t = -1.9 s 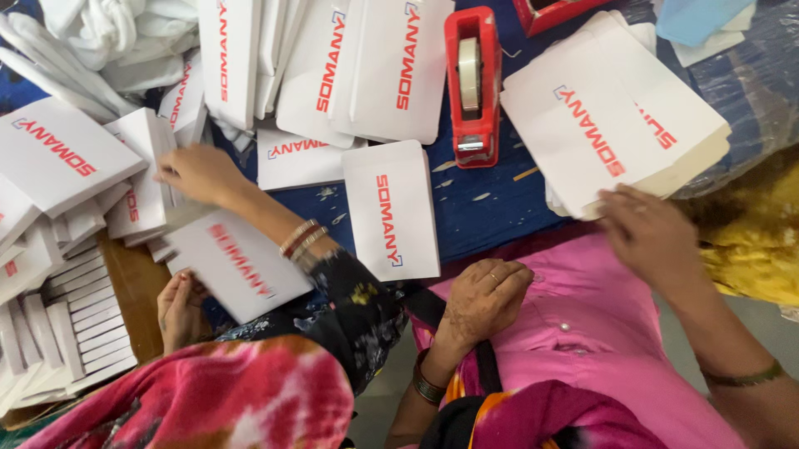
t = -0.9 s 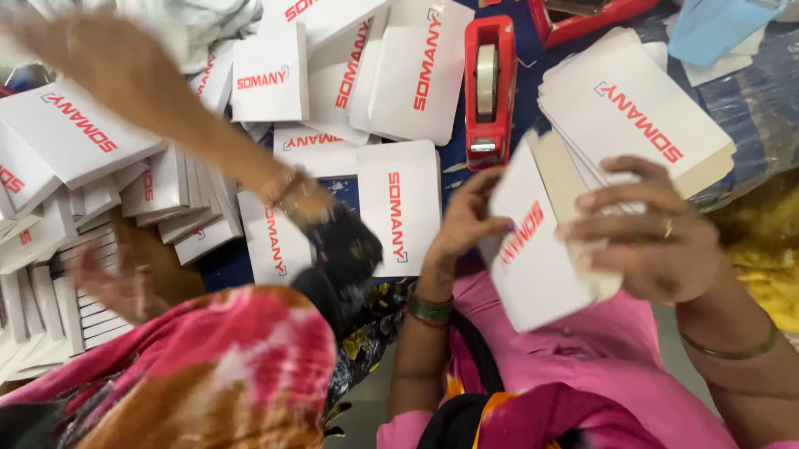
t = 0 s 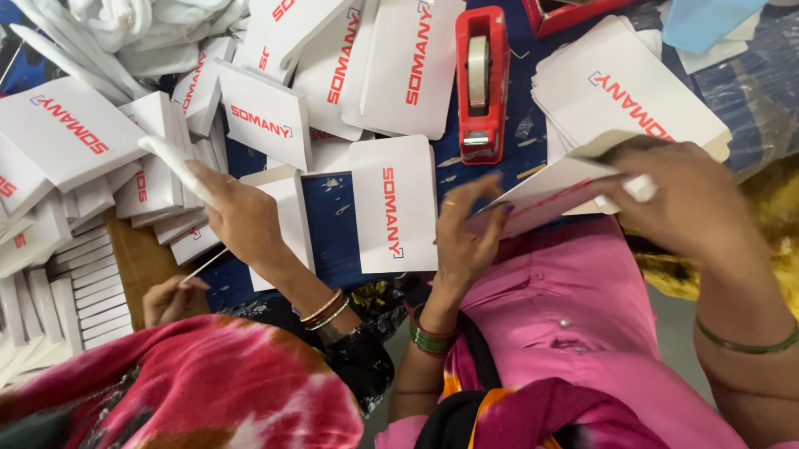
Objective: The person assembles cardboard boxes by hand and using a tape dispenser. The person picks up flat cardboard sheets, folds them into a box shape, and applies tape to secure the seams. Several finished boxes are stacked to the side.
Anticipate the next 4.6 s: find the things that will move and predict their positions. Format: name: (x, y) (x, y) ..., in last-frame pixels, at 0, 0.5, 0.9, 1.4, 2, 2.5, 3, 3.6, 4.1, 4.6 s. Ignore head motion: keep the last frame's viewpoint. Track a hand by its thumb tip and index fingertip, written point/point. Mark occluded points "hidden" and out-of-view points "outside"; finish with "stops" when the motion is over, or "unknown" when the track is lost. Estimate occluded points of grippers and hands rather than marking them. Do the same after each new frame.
white SOMANY cardboard box: (562, 190) (469, 212) (469, 180) (565, 262) (590, 268) (581, 298) (587, 299) (568, 234) (543, 204) (532, 211)
left hand: (504, 208)/(489, 182) (425, 245)/(456, 185) (440, 216)/(427, 192) (520, 285)/(543, 264) (520, 285)/(561, 259) (523, 351)/(572, 256) (523, 360)/(603, 267) (522, 281)/(549, 207) (524, 282)/(481, 190) (500, 236)/(501, 220)
right hand: (606, 186)/(623, 166) (544, 262)/(544, 250) (568, 267)/(554, 252) (575, 273)/(583, 251) (591, 306)/(597, 259) (606, 340)/(585, 309) (609, 343)/(584, 323) (601, 202)/(550, 155) (588, 202)/(548, 172) (552, 211)/(542, 172)

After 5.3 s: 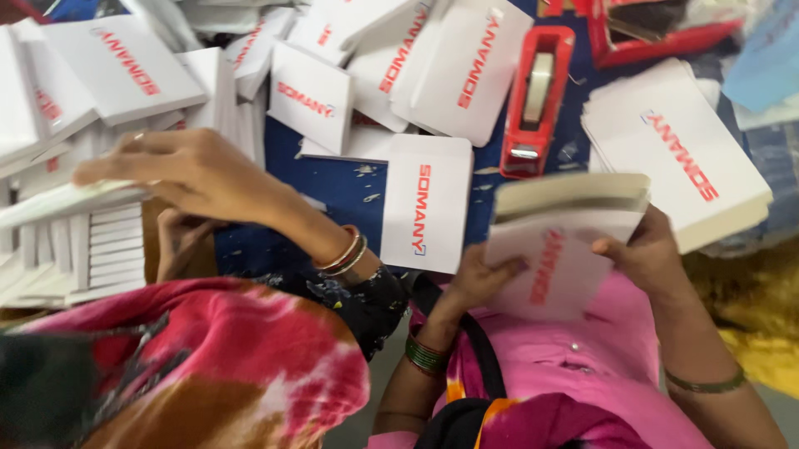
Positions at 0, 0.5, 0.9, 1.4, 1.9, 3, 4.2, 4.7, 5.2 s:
white SOMANY cardboard box: (562, 247) (543, 200) (580, 214) (554, 248) (560, 267) (588, 272) (594, 283) stops
left hand: (526, 262)/(531, 249) (507, 256)/(509, 233) (509, 267)/(515, 251) (499, 253)/(476, 213) (511, 266)/(503, 249) (542, 250)/(536, 222) (560, 258)/(573, 243) (570, 253)/(580, 241) (564, 262)/(580, 247)
right hand: (594, 246)/(594, 210) (568, 258)/(574, 227) (595, 239)/(607, 209) (598, 236)/(632, 199) (612, 258)/(636, 237) (661, 255)/(660, 248) (658, 279)/(654, 265) (666, 272)/(660, 259) (659, 288)/(661, 269)

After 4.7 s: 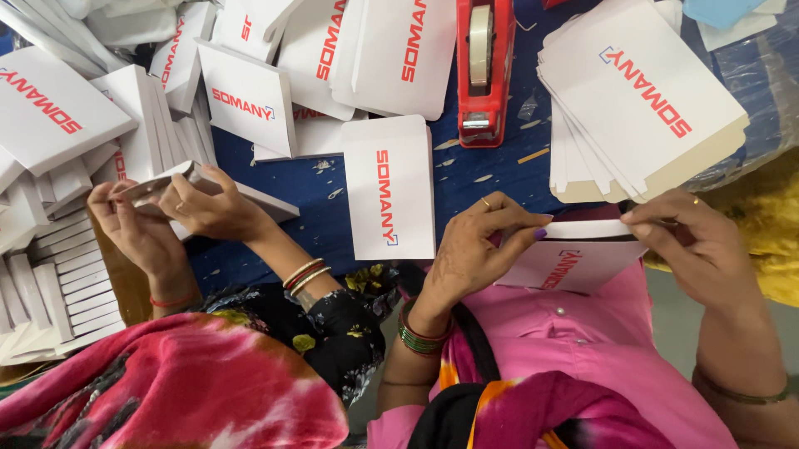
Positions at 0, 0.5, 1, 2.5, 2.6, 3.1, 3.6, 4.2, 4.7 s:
white SOMANY cardboard box: (577, 256) (574, 251) (506, 257) (491, 262) (495, 261) (525, 253) (506, 213) (508, 226) (500, 228)
red tape dispenser: (483, 69) (483, 69) (483, 69) (464, 65) stops
left hand: (536, 232)/(544, 218) (535, 238)/(548, 222) (466, 266)/(455, 265) (463, 273)/(457, 271) (461, 273)/(455, 272) (191, 218)/(181, 207) (465, 238)/(454, 235) (516, 256)/(502, 261) (514, 258)/(516, 249)
right hand: (642, 230)/(634, 218) (639, 247)/(638, 226) (612, 165)/(603, 156) (564, 86)/(570, 91) (562, 105)/(564, 108) (556, 140)/(549, 147) (544, 257)/(536, 240) (555, 235)/(600, 146) (535, 233)/(586, 140)

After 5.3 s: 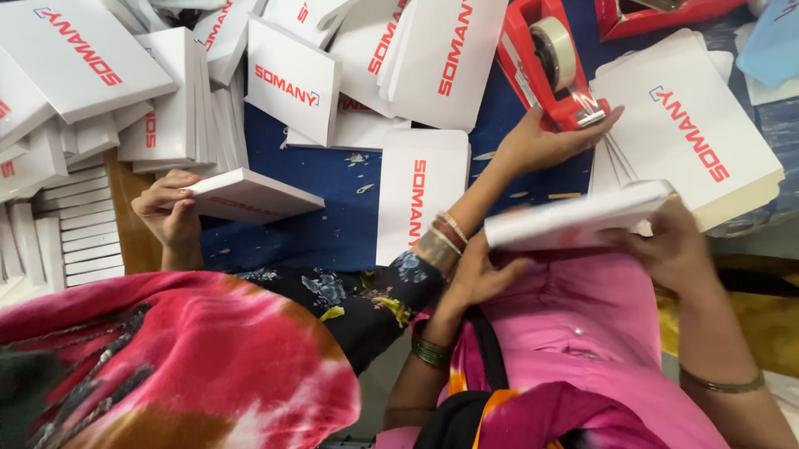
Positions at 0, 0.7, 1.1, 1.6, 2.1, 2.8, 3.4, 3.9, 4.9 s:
white SOMANY cardboard box: (577, 217) (288, 67) stops
white SOMANY cardboard box: (688, 131) (688, 131) (688, 131) (688, 131) (688, 131) (686, 130) (722, 116) (548, 213) (606, 274)
left hand: (527, 258)/(524, 216) (554, 314)/(564, 292) (567, 317)/(579, 291) (562, 267)/(559, 234) (560, 276)/(540, 216) (554, 293)/(560, 274) (550, 290)/(554, 261) (510, 255)/(520, 246) (502, 305)/(605, 242)
right hand: (606, 237)/(620, 198) (622, 25)/outside (700, 176)/(675, 154) (623, 311)/(562, 236) (682, 280)/(590, 261) (625, 209)/(638, 177) (727, 217)/(731, 191) (632, 222)/(664, 192) (593, 306)/(573, 291)

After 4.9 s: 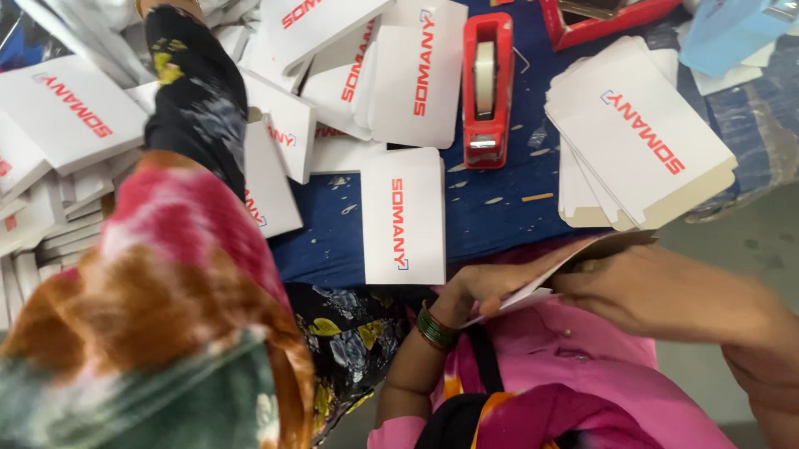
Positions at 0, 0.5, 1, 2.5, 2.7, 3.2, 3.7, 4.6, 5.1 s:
white SOMANY cardboard box: (568, 268) (548, 248) (557, 213) (561, 181) (562, 212) (558, 236) (530, 180) (559, 220) (576, 240)
left hand: (484, 308)/(583, 241) (496, 275)/(535, 214) (534, 253)/(502, 185) (518, 248)/(523, 235) (515, 255)/(509, 222) (508, 254)/(500, 222) (501, 234)/(491, 203) (495, 234)/(473, 202) (506, 218)/(499, 186)
right hand: (573, 303)/(554, 290) (623, 232)/(589, 178) (620, 241)/(576, 180) (561, 225)/(581, 188) (562, 238)/(575, 214) (583, 227)/(595, 201) (564, 231)/(581, 181) (582, 226)/(603, 184) (647, 200)/(654, 172)

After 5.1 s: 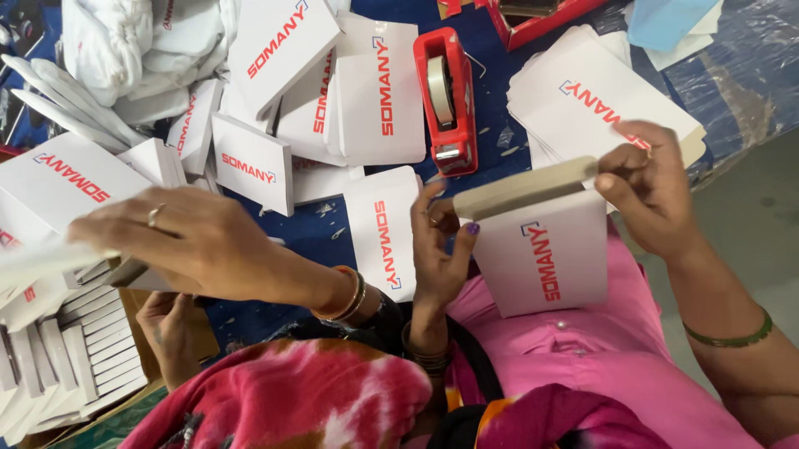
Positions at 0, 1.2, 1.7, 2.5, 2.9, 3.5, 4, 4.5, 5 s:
white SOMANY cardboard box: (537, 239) (566, 263) (567, 264) (569, 262) (570, 232) (554, 242) (545, 234) (551, 240) (555, 247)
left hand: (470, 224)/(457, 194) (508, 240)/(522, 219) (515, 241)/(528, 224) (533, 269)/(531, 248) (524, 251)/(515, 249) (503, 275)/(490, 278) (502, 266)/(483, 269) (508, 272)/(491, 273) (508, 273)/(496, 274)
right hand: (606, 183)/(608, 153) (624, 215)/(617, 207) (630, 219)/(620, 213) (611, 250)/(613, 232) (617, 231)/(627, 213) outside outside outside (653, 43)/(655, 59)

